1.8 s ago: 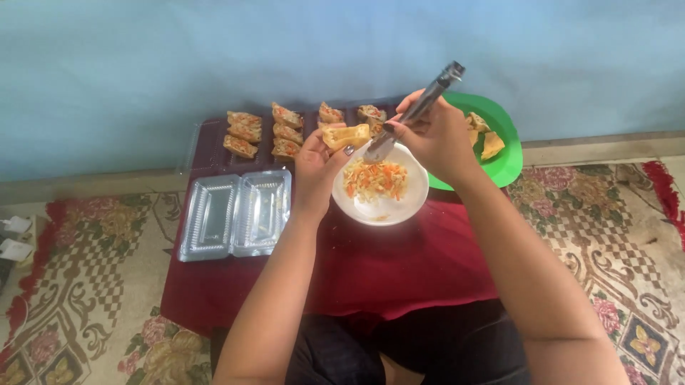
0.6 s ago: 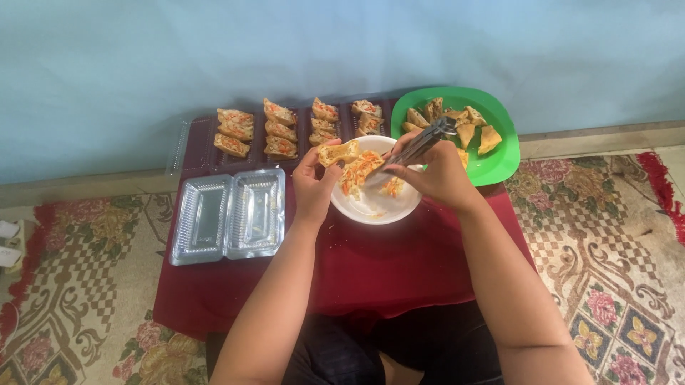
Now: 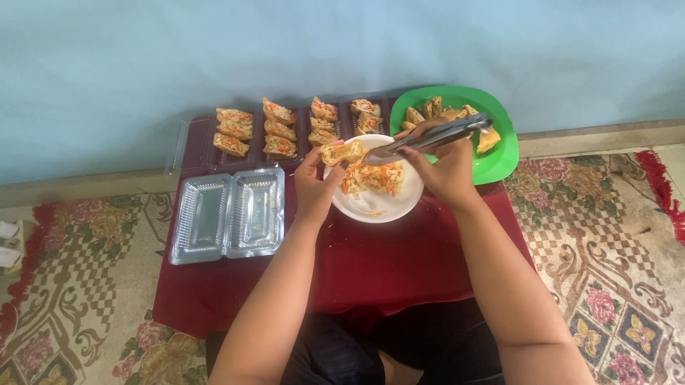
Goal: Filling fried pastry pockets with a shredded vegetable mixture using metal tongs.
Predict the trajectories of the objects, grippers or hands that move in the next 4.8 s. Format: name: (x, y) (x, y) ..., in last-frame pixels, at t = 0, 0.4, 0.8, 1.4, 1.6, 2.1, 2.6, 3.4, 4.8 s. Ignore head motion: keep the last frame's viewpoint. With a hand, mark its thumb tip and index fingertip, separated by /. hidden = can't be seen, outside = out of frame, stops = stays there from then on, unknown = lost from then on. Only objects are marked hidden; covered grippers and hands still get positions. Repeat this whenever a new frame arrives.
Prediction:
metal tongs: (428, 139) (411, 149) (420, 145) (413, 148) (424, 140) (437, 133) (444, 134) (423, 144) (403, 166)
right hand: (397, 147)/(411, 137) (382, 164)/(393, 153) (391, 155)/(402, 145) (387, 159)/(397, 149) (394, 149)/(406, 140) (408, 138)/(422, 130) (414, 141)/(428, 132) (402, 161)/(408, 148) (380, 188)/(387, 168)

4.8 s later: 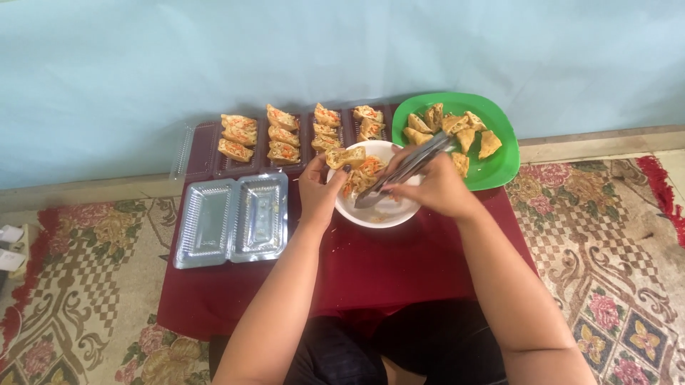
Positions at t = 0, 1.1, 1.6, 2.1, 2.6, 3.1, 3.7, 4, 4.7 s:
metal tongs: (406, 169) (444, 136) (443, 140) (435, 144) (439, 144) (424, 151) (430, 148) (437, 145) (453, 132)
right hand: (382, 191)/(390, 171) (412, 148)/(430, 136) (410, 150)/(428, 138) (406, 155)/(422, 141) (409, 154)/(424, 142) (397, 164)/(412, 150) (403, 159)/(416, 149) (406, 155)/(422, 143) (419, 137)/(435, 130)

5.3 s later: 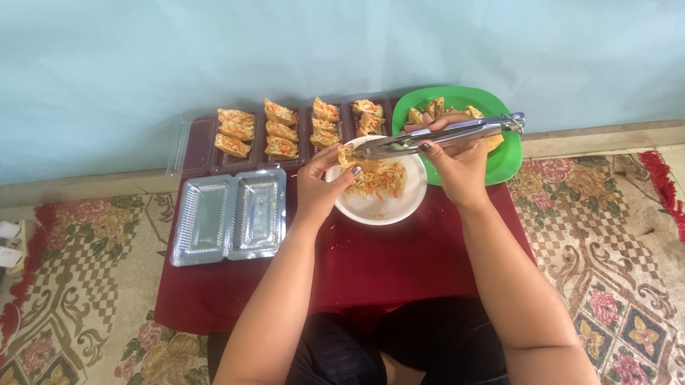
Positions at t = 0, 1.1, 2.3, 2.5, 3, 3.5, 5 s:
fried pastry pocket: (355, 157) (356, 159) (347, 152) (346, 151) (345, 151) (344, 150) (357, 158)
left hand: (359, 174)/(348, 152) (359, 175)/(347, 152) (348, 165)/(336, 149) (348, 165)/(336, 149) (350, 165)/(336, 149) (347, 164)/(334, 149) (357, 176)/(343, 156)
right hand: (416, 140)/(434, 128) (421, 139)/(435, 126) (412, 146)/(427, 133) (416, 138)/(435, 127) (409, 140)/(425, 131) (417, 138)/(435, 129) (435, 133)/(448, 124)

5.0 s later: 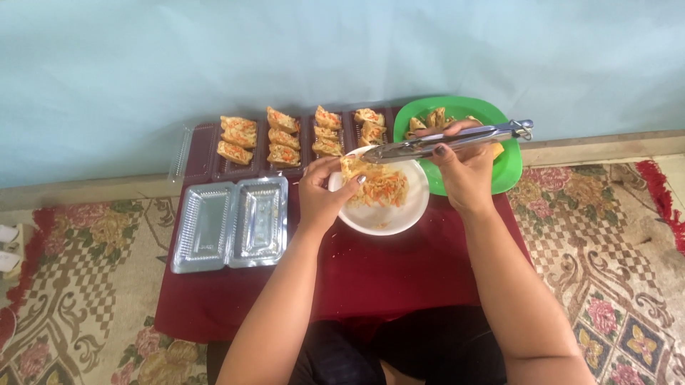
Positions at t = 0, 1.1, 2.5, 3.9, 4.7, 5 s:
metal tongs: (447, 142) (441, 145) (424, 162) (443, 146) stops
fried pastry pocket: (359, 167) (356, 169) (348, 162) stops
left hand: (359, 184)/(346, 164) (361, 186)/(346, 164) (347, 176)/(335, 158) stops
right hand: (438, 144)/(450, 134) (437, 144)/(445, 131) (390, 171)/(409, 155) (413, 152)/(432, 141) (417, 143)/(434, 136) (417, 144)/(437, 135)

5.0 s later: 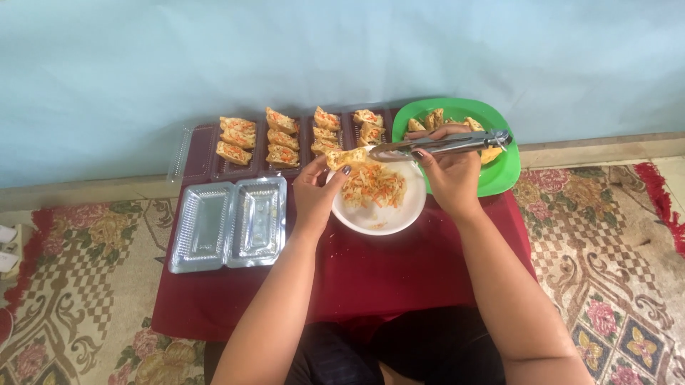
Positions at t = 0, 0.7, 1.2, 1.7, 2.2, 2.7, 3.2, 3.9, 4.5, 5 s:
metal tongs: (440, 144) (433, 146) (441, 145) (428, 151) (428, 147) (435, 148) (436, 146) (423, 152) (437, 142) (459, 136)
right hand: (415, 145)/(435, 136) (407, 152)/(422, 142) (415, 145)/(434, 136) (401, 157)/(418, 146) (402, 152)/(417, 142) (409, 150)/(425, 139) (410, 149)/(429, 137) (399, 159)/(414, 147) (418, 141)/(433, 133) (461, 130)/(471, 125)

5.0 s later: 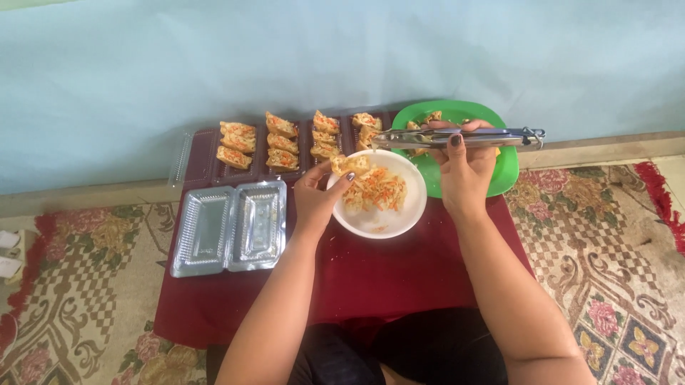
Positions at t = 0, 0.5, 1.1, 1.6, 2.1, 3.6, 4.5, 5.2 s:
metal tongs: (457, 138) (437, 150) (453, 140) (410, 169) (416, 166) (422, 135) (436, 141) (434, 144)
fried pastry pocket: (350, 165) (355, 170) (349, 165) (336, 158) (338, 161) (329, 161) stops
left hand: (352, 179)/(338, 162) (355, 186)/(342, 167) (351, 178)/(337, 162) (337, 169)/(326, 155) (337, 171)/(326, 159) (328, 168)/(324, 157) stops
right hand: (459, 133)/(468, 128) (435, 149)/(443, 137) (454, 136)/(462, 129) (388, 187)/(397, 172) (390, 182)/(401, 167) (398, 150)/(406, 135) (419, 143)/(428, 133) (414, 148)/(426, 138)

